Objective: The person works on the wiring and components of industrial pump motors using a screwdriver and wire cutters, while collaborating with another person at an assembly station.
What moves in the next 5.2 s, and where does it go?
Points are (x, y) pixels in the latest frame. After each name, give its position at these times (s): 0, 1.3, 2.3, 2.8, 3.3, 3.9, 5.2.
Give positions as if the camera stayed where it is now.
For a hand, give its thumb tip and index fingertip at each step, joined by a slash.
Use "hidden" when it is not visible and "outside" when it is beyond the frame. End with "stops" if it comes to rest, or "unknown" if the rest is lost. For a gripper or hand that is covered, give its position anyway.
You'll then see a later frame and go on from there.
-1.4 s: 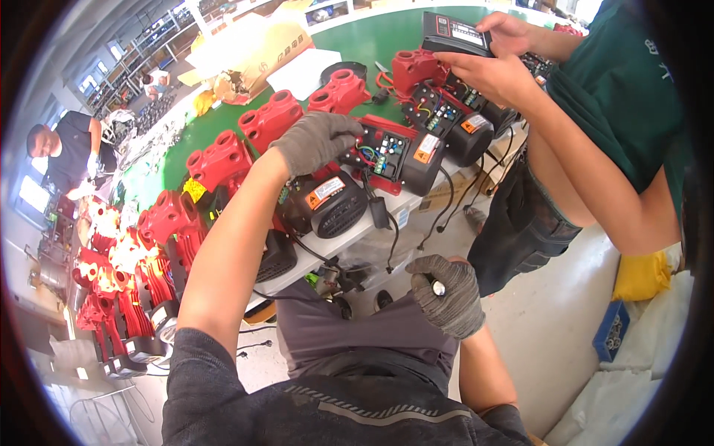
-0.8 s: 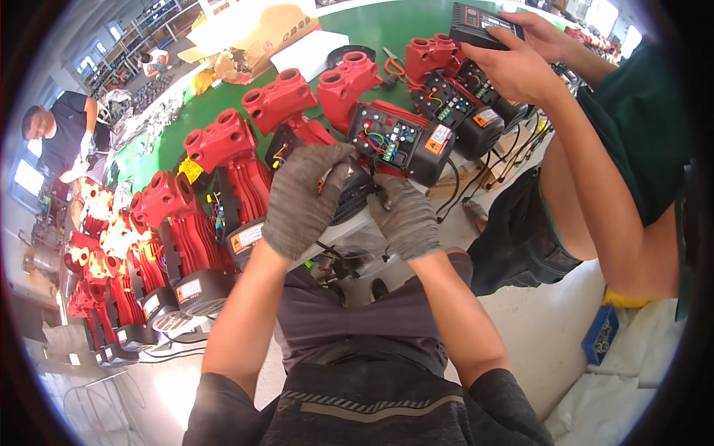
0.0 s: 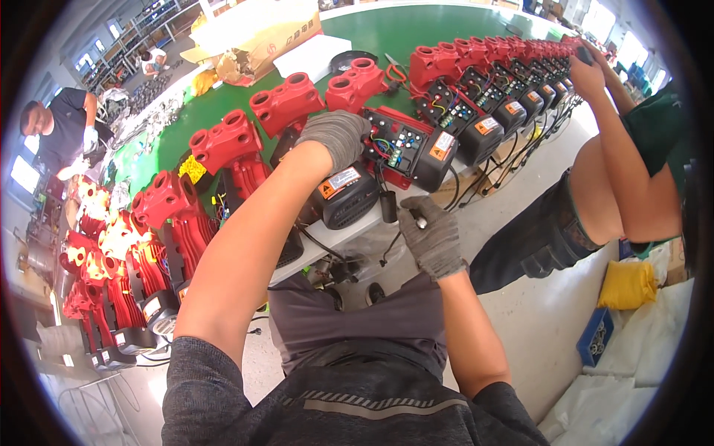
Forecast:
yellow-handled screwdriver: (419, 221) (435, 183) (434, 198) (433, 208) (408, 176) hidden (454, 178)
left hand: (357, 142)/(358, 135) (361, 136)/(370, 126) (377, 141)/(384, 135) (379, 141)/(384, 135) (379, 135)/(382, 132) (384, 138)/(389, 135) (388, 146)/(389, 134)
right hand: (404, 211)/(406, 204) (380, 134)/(383, 129) (389, 134)/(389, 119) (396, 146)/(402, 141) (409, 188)/(409, 181) (413, 155)/(418, 152) (392, 132)/(403, 138)

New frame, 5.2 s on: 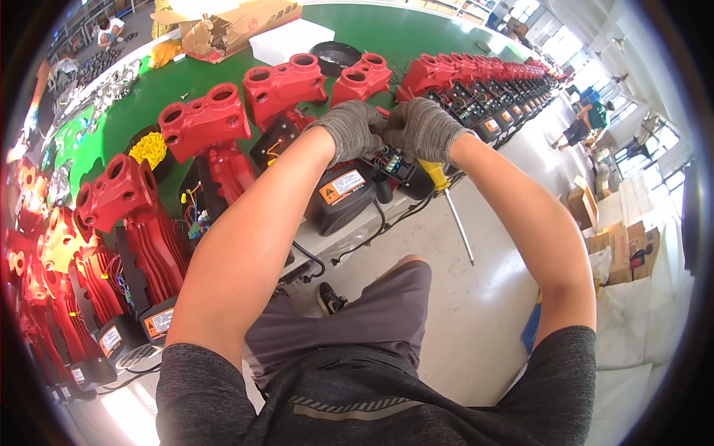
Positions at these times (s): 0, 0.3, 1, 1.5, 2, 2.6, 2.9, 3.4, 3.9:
yellow-handled screwdriver: (444, 188) (438, 194) (439, 195) (439, 195) (480, 145) (458, 194) (481, 148) (436, 201) hidden
right hand: (388, 136)/(395, 143) (385, 133)/(394, 146) (401, 137)/(376, 118) (389, 138)/(385, 138) (397, 142)/(385, 125) (388, 124)/(401, 148) (392, 140)/(382, 130) (386, 143)/(387, 152) outside

